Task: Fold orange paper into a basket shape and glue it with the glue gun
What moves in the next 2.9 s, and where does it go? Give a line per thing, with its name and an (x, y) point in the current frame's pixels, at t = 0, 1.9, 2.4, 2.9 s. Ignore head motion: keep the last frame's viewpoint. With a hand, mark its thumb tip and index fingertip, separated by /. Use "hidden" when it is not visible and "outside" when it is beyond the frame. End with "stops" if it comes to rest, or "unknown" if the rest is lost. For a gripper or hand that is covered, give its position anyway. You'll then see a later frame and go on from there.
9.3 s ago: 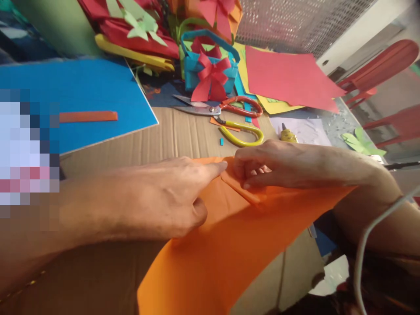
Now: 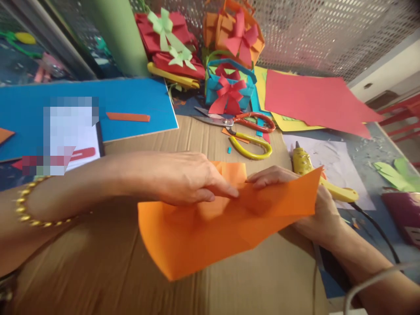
large creased orange paper sheet: (220, 219) (234, 240) (245, 241) (248, 243)
left hand: (210, 192)/(237, 203) (214, 175)/(229, 170) (206, 181)/(215, 173) (190, 193)/(196, 196)
right hand: (265, 191)/(256, 191) (249, 158)/(240, 171) (216, 196)/(210, 206) (209, 199)/(216, 208)

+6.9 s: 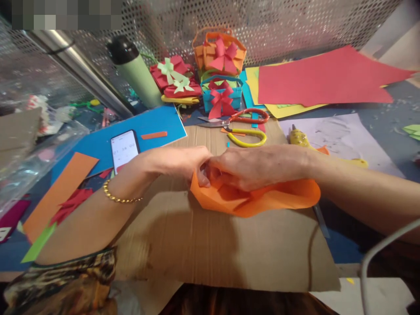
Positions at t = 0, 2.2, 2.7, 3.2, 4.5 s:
large creased orange paper sheet: (249, 196) (257, 202) (246, 195) (234, 191) (250, 205)
left hand: (207, 185)/(203, 182) (213, 185)/(200, 184) (213, 187)/(199, 181) (213, 186)/(203, 170) (210, 186)/(203, 183)

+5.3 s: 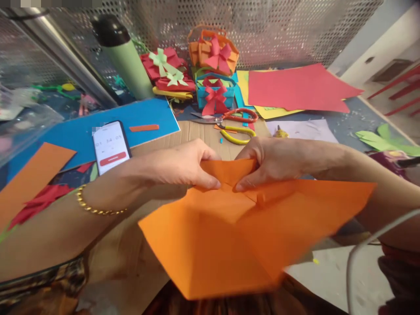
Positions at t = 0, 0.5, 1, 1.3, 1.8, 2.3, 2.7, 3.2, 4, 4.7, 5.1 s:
large creased orange paper sheet: (243, 226) (309, 272) (295, 252) (288, 247) (305, 239) (301, 228) (301, 226) (302, 226) (284, 213) (281, 212) (280, 211)
left hand: (218, 191)/(216, 191) (233, 218)/(229, 215) (241, 203)/(234, 196) (240, 207)/(238, 183) (224, 201)/(226, 196) (230, 201)/(234, 196) (230, 197)/(232, 190) (232, 188)/(232, 179) (226, 183)/(228, 173) stops
right hand: (237, 189)/(247, 191) (242, 215)/(259, 214) (253, 198)/(266, 197) (253, 193)/(262, 194) (252, 198)/(268, 197) (252, 196)/(267, 195) (252, 189)/(267, 190) (256, 180)/(252, 186) (263, 178)/(267, 177) (264, 172)/(266, 179) (265, 176)/(251, 183)

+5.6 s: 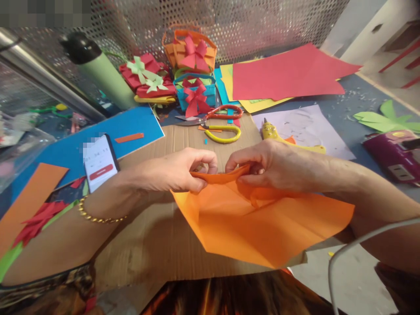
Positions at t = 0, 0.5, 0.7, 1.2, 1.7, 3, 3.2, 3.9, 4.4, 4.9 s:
large creased orange paper sheet: (256, 218) (264, 223) (266, 223) (260, 242) (246, 237) (253, 256) (255, 261) (253, 244) (256, 238) (245, 226)
left hand: (200, 189)/(204, 178) (198, 190)/(206, 184) (202, 193)/(209, 184) (221, 203)/(216, 196) (221, 198)/(225, 186) (226, 202)/(208, 200) (229, 205)/(212, 207) (217, 202)/(218, 201) (209, 205)/(221, 195) (196, 191)/(220, 178)
right hand: (249, 178)/(240, 184) (250, 178)/(248, 183) (251, 178)/(245, 185) (251, 181)/(242, 189) (250, 183)/(236, 191) (242, 195)/(249, 202) (234, 196)/(250, 204) (238, 187)/(251, 199) (237, 185)/(250, 198) (238, 180)/(251, 192)

